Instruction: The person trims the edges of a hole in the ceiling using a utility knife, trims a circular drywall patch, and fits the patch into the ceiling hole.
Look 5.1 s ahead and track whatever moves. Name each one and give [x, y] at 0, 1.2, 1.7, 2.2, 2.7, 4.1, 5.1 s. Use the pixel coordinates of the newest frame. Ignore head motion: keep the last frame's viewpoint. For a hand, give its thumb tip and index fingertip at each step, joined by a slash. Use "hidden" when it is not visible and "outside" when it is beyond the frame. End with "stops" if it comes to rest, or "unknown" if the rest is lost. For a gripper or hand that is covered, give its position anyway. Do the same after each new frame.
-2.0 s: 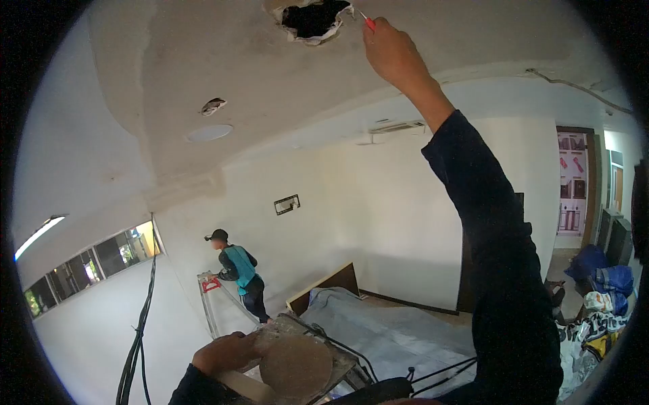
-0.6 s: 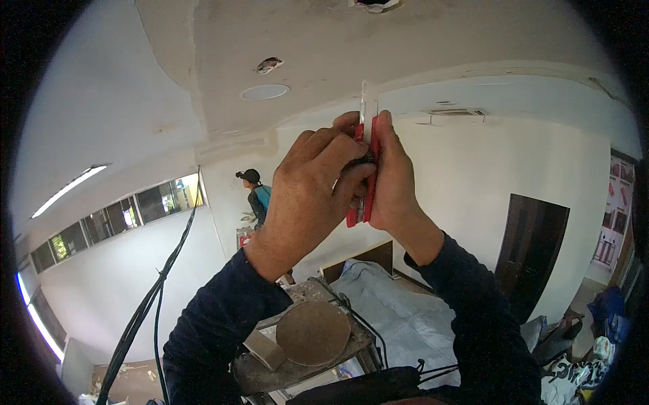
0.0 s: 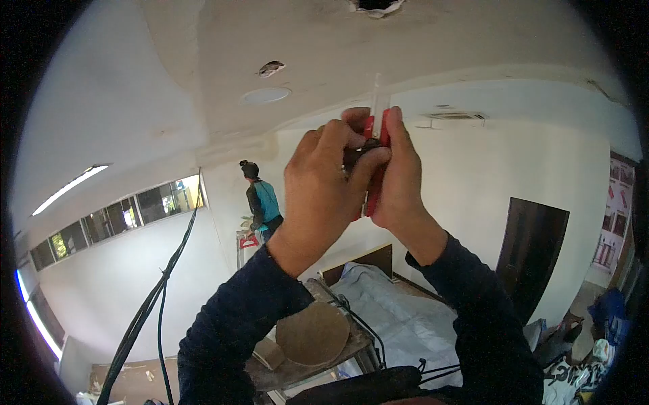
red utility knife: [374, 148] [442, 7] [444, 10] hidden hidden hidden hidden
left hand: [376, 152]/[358, 142] [397, 3]/[377, 0] [379, 3]/[366, 2] unknown
right hand: [405, 107]/[352, 113] [441, 12]/[452, 12] [437, 12]/[450, 9] unknown

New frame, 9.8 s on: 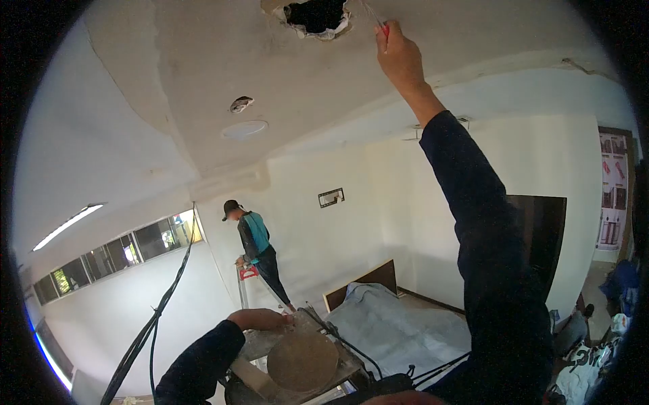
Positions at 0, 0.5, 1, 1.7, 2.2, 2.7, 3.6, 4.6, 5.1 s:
red utility knife: [385, 31] [375, 37] [381, 52] [380, 38] [358, 48] [334, 62] [284, 38] [299, 35] [295, 43]
left hand: [290, 321]/[292, 323] [290, 330]/[283, 332] [292, 326]/[284, 328] [292, 327]/[280, 325] [293, 329]/[280, 327] [294, 328]/[284, 326] [290, 325]/[286, 330] [292, 325]/[288, 331] [291, 328]/[291, 333]
right hand: [373, 29]/[384, 29] [360, 32]/[367, 39] [368, 45]/[370, 51] [365, 34]/[369, 41] [345, 43]/[345, 50] [330, 48]/[325, 57] [314, 6]/[301, 8] outside [302, 1]/[298, 5]

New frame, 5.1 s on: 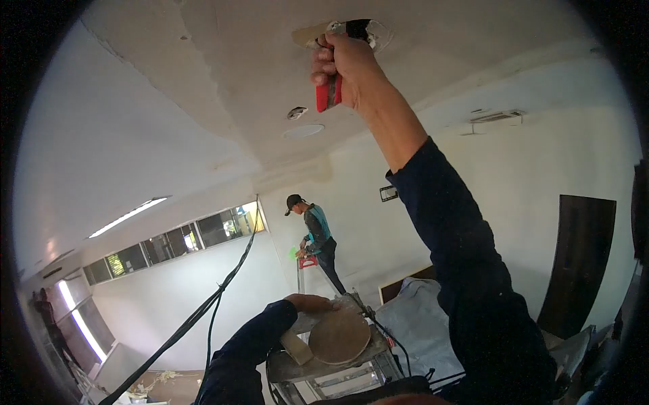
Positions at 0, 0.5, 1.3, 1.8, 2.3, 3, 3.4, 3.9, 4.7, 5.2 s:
red utility knife: [330, 76] [332, 81] [318, 91] [319, 85] [319, 90] [323, 85] [329, 89] [337, 69] [346, 58] [348, 78]
right hand: [328, 37]/[325, 43] [319, 42]/[315, 50] [303, 51]/[309, 64] [297, 56]/[309, 61] [299, 58]/[304, 64] [298, 69]/[304, 71] [308, 67]/[314, 72] [332, 35]/[339, 41] [326, 43]/[330, 52] [333, 84]/[339, 82]

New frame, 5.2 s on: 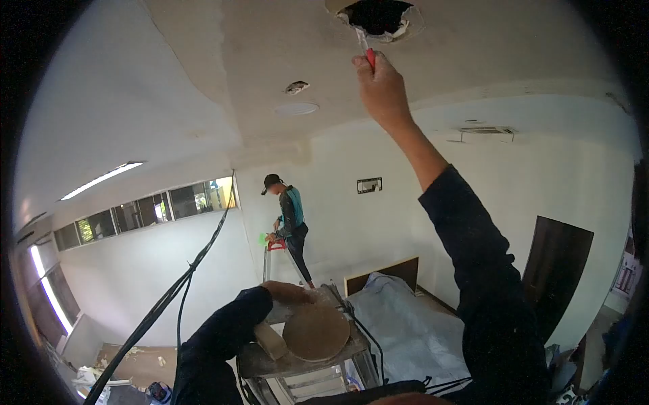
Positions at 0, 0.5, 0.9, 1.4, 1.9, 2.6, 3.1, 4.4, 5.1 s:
red utility knife: [371, 59] [338, 38] [340, 38] [399, 73] [435, 35] [450, 30] [457, 44] [452, 36] [455, 114]
left hand: [315, 299]/[314, 302] [313, 299]/[310, 301] [312, 303]/[305, 300] [316, 294]/[312, 303] [316, 300]/[313, 304] [341, 263]/[330, 259] [406, 21]/[398, 13] [410, 10]/[412, 13] [421, 130]/[427, 135]
right hand: [354, 60]/[359, 61] [324, 35]/[329, 38] [330, 39]/[340, 40] [388, 69]/[392, 73] [429, 36]/[440, 32] [444, 34]/[453, 28] [452, 50]/[462, 48] [448, 48]/[459, 42] [440, 108]/[447, 97]

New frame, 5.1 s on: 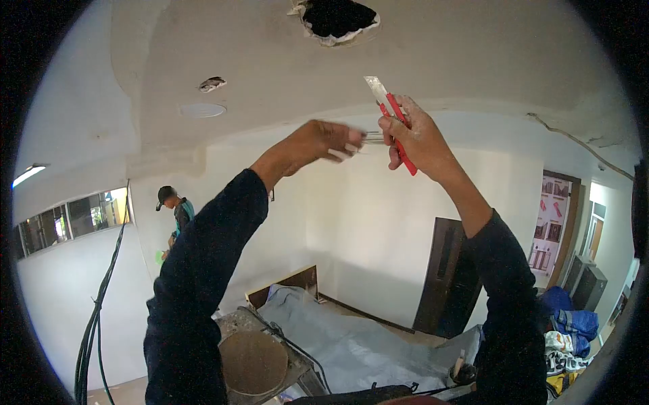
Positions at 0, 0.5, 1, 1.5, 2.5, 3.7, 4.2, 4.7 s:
red utility knife: [392, 124] [372, 120] [365, 103] [384, 89] [386, 44] [349, 65] [371, 115] [352, 115]
left hand: [354, 137]/[355, 143] [365, 94]/[362, 106] [355, 83]/[358, 93] [369, 68]/[365, 77] [314, 28]/[318, 14] [304, 34]/[300, 30] [360, 77]/[354, 72] [354, 82]/[367, 103]
right hand: [380, 117]/[384, 107] [364, 124]/[380, 104] [360, 108]/[366, 97] [370, 91]/[377, 99] [378, 52]/[390, 65] [343, 76]/[358, 76] [379, 88]/[357, 100] [356, 115]/[363, 106]

